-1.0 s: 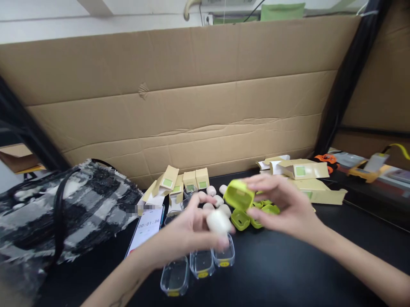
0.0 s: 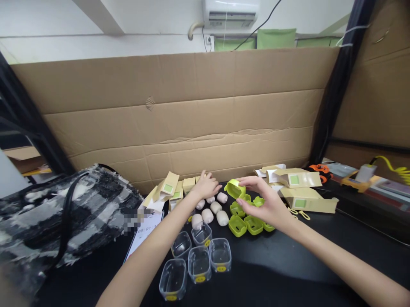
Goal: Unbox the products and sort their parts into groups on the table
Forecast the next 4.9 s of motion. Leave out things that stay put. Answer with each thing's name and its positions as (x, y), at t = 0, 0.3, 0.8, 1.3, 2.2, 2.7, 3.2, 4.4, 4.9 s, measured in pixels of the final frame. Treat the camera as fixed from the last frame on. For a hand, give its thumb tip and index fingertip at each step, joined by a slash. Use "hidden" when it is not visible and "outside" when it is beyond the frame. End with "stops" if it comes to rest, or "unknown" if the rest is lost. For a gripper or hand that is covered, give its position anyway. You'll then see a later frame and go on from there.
green plastic lid: (234, 188) (231, 191) (215, 224) (216, 224) (221, 246) (231, 181) (232, 194) stops
yellow loop strap: hidden hidden (221, 211) (227, 219) (213, 229) (212, 226) (216, 234) hidden hidden
small tan cardboard box: (199, 184) (199, 184) (199, 184) (199, 184) (199, 184) (199, 184) (199, 184) (202, 184) (207, 218)
left hand: (223, 188)/(223, 184) (222, 182)/(226, 184) (215, 229)/(209, 215) (211, 221)/(206, 221) (219, 233)/(222, 236) (206, 223)/(207, 226) (212, 228)/(204, 226) (197, 219)/(201, 218) (201, 228)/(202, 198)
right hand: (240, 200)/(239, 186) (239, 196)/(240, 188) (227, 244)/(219, 233) (224, 224)/(224, 220) (218, 266)/(210, 232) (231, 183)/(231, 182) (216, 246)/(209, 232) (197, 182)/(195, 175) (214, 224)/(207, 204)

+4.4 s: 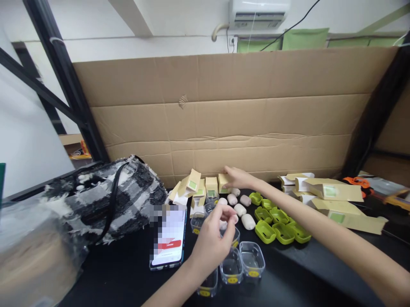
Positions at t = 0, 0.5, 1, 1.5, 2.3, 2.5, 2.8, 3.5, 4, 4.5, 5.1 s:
small tan cardboard box: (225, 182) (243, 217) (241, 214) (238, 212) (237, 196) (240, 199) (255, 199) (255, 204) (264, 182) (274, 184) (274, 184)
green plastic lid: hidden hidden (240, 215) (250, 220) (293, 234) (285, 253) (284, 250) (284, 250) (284, 250) (282, 251) (277, 228)
clear plastic container: hidden hidden hidden hidden (292, 244) (286, 263) (284, 261) (284, 261) (284, 261) (283, 261) (278, 238)
yellow loop strap: hidden hidden hidden (259, 229) (295, 220) (285, 243) (284, 246) (284, 246) (284, 246) (284, 243) (278, 219)
left hand: (232, 217)/(236, 216) (236, 226)/(241, 196) (227, 222)/(234, 229) (228, 219)/(236, 228) (243, 209)/(225, 183) (248, 207)/(228, 185) (258, 198)/(251, 193) (252, 182)/(248, 187) (236, 200)/(232, 195) (239, 221)/(241, 222) (287, 245)/(260, 197)
right hand: (221, 180)/(219, 173) (251, 223)/(245, 203) (264, 242)/(250, 236) (263, 229)/(259, 230) (293, 225)/(296, 227) (287, 246)/(287, 249) (279, 223)/(263, 215) (277, 195)/(267, 193) (264, 185)/(262, 178) (293, 261)/(289, 247) (277, 223)/(278, 227)

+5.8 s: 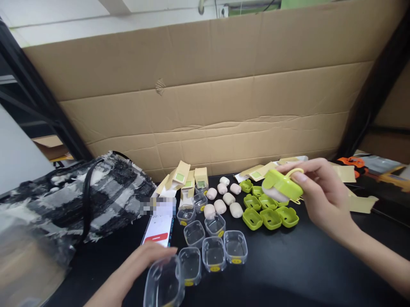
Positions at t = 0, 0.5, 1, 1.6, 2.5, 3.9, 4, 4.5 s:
green plastic lid: (282, 184) (256, 208) (230, 218) (232, 239) (241, 261) (262, 202) (262, 208) (244, 207)
clear plastic container: (165, 282) (166, 264) stops
white rounded insert: (276, 194) (253, 221) (219, 218) (229, 251) (233, 268) (212, 181) stops
yellow loop strap: (294, 173) (262, 199) (239, 206) hidden hidden hidden hidden (250, 197)
left hand: (159, 288)/(172, 248) (176, 263)/(175, 228) (232, 215)/(236, 216) (250, 264)/(233, 210) (252, 288)/(250, 240) (221, 180)/(221, 174) (221, 181)/(220, 175) (243, 211)/(245, 211)
right hand: (295, 173)/(291, 175) (261, 202)/(258, 203) (248, 227)/(236, 201) (249, 254)/(225, 238) (244, 266)/(246, 272) (263, 213)/(272, 195) (264, 219)/(271, 199) (246, 223)/(246, 207)

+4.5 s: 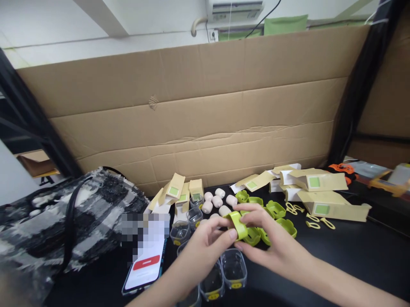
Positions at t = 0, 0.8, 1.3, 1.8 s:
green plastic lid: (238, 225) (225, 247) (230, 265) (267, 253)
yellow loop strap: (243, 214) (234, 239) (231, 247) (227, 254)
left hand: (237, 229)/(240, 229) (225, 244)/(235, 240) (236, 270)/(235, 267) (220, 256)/(222, 262)
right hand: (241, 242)/(240, 224) (238, 249)/(231, 246) (235, 285)/(215, 248) (272, 266)/(264, 254)

